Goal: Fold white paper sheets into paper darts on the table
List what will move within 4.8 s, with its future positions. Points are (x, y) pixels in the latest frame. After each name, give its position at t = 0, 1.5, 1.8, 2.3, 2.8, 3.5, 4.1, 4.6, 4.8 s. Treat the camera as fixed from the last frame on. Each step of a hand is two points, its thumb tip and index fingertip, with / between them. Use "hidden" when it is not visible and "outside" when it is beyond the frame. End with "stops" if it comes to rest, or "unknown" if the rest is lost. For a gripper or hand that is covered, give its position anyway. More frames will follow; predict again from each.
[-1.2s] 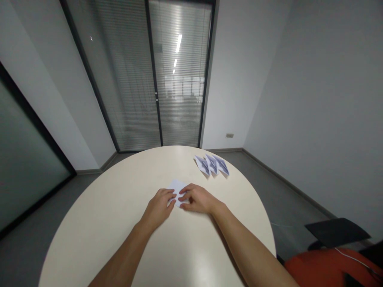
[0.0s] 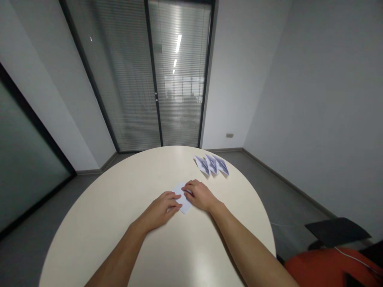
left hand: (178, 207)/(182, 208) (175, 208)/(180, 201) (175, 206)/(180, 202) (176, 202)/(179, 201) (174, 199)/(178, 199) (170, 195)/(171, 196) stops
right hand: (185, 193)/(181, 191) (187, 195)/(183, 193) (187, 197)/(184, 198) (183, 210)/(182, 204) (184, 197)/(183, 200) (186, 193)/(185, 193) (186, 190)/(183, 191) (186, 190)/(181, 189) (186, 189)/(180, 188)

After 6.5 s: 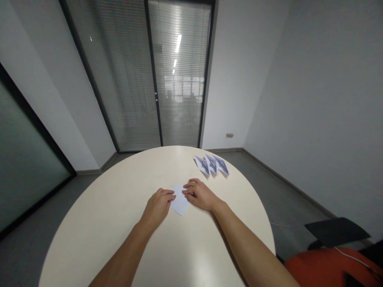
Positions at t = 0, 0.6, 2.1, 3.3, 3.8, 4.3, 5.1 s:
folded white paper sheet: (179, 199) (180, 197) (179, 196) (181, 195) (180, 199) (182, 203) (185, 208)
left hand: (169, 199)/(177, 198) (178, 201)/(181, 196) (171, 196)/(173, 201) (169, 197)/(172, 198) (177, 200)/(177, 193) (178, 202)/(181, 198) (179, 202)/(179, 198)
right hand: (186, 195)/(181, 194) (185, 197)/(180, 196) (191, 195)/(188, 196) (193, 191)/(193, 192) (186, 198)/(183, 196) (184, 195)/(182, 186) (184, 202)/(184, 190)

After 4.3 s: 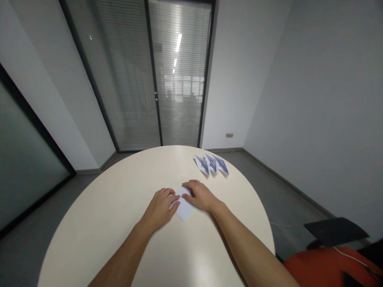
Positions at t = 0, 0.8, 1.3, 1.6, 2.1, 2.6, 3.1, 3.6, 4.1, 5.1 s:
folded white paper sheet: (182, 203) (184, 208) (183, 205) (179, 197) (177, 191) (179, 199) (180, 199) (180, 197) (179, 196) (178, 192)
left hand: (177, 202)/(181, 198) (178, 202)/(179, 198) (175, 200)/(176, 195) (171, 191)/(172, 192) (176, 199)/(181, 199) (180, 210)/(187, 203) (175, 207)/(183, 197) (179, 212)/(181, 196) (178, 211)/(178, 194) (177, 206)/(178, 199)
right hand: (184, 195)/(182, 186) (184, 202)/(183, 190) (186, 191)/(184, 186) (187, 186)/(187, 185) (188, 187)/(185, 188) (190, 189)/(185, 190) (184, 196)/(180, 192) (187, 193)/(184, 194) (186, 204)/(184, 199) (183, 198)/(183, 201)

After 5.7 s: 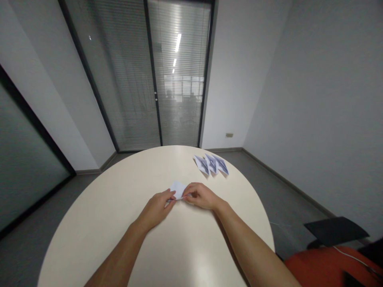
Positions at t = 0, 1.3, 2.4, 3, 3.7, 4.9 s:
left hand: (174, 200)/(178, 199) (171, 193)/(172, 189) (176, 200)/(180, 193) stops
right hand: (184, 199)/(181, 200) (188, 189)/(180, 186) (185, 197)/(180, 193) unknown

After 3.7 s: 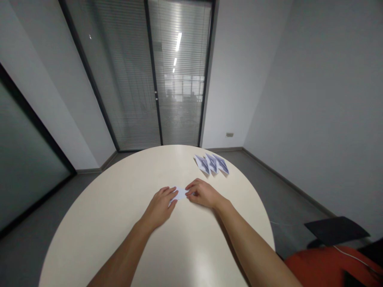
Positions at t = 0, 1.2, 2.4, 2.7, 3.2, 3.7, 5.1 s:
right hand: (190, 197)/(185, 196) (186, 201)/(181, 201) (182, 201)/(178, 203) (182, 200)/(178, 202) (188, 200)/(184, 201) (193, 201)/(190, 201) (188, 187)/(186, 186)

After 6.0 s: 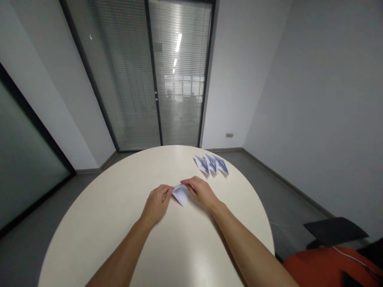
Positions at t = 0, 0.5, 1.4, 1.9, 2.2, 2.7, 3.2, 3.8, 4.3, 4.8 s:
left hand: (172, 189)/(175, 190) (170, 194)/(174, 193) (173, 198)/(176, 192) (176, 201)/(177, 194) (177, 203)/(177, 194) (178, 206)/(177, 196) (179, 206)/(179, 193) (177, 200)/(179, 183) (173, 189)/(175, 187) (174, 189)/(175, 190)
right hand: (187, 185)/(181, 184) (185, 203)/(178, 201) (182, 200)/(178, 198) (183, 203)/(177, 191) (182, 208)/(179, 189) (183, 208)/(180, 200) (182, 206)/(180, 191) (183, 198)/(182, 188) (182, 188)/(181, 188) (182, 189)/(181, 188)

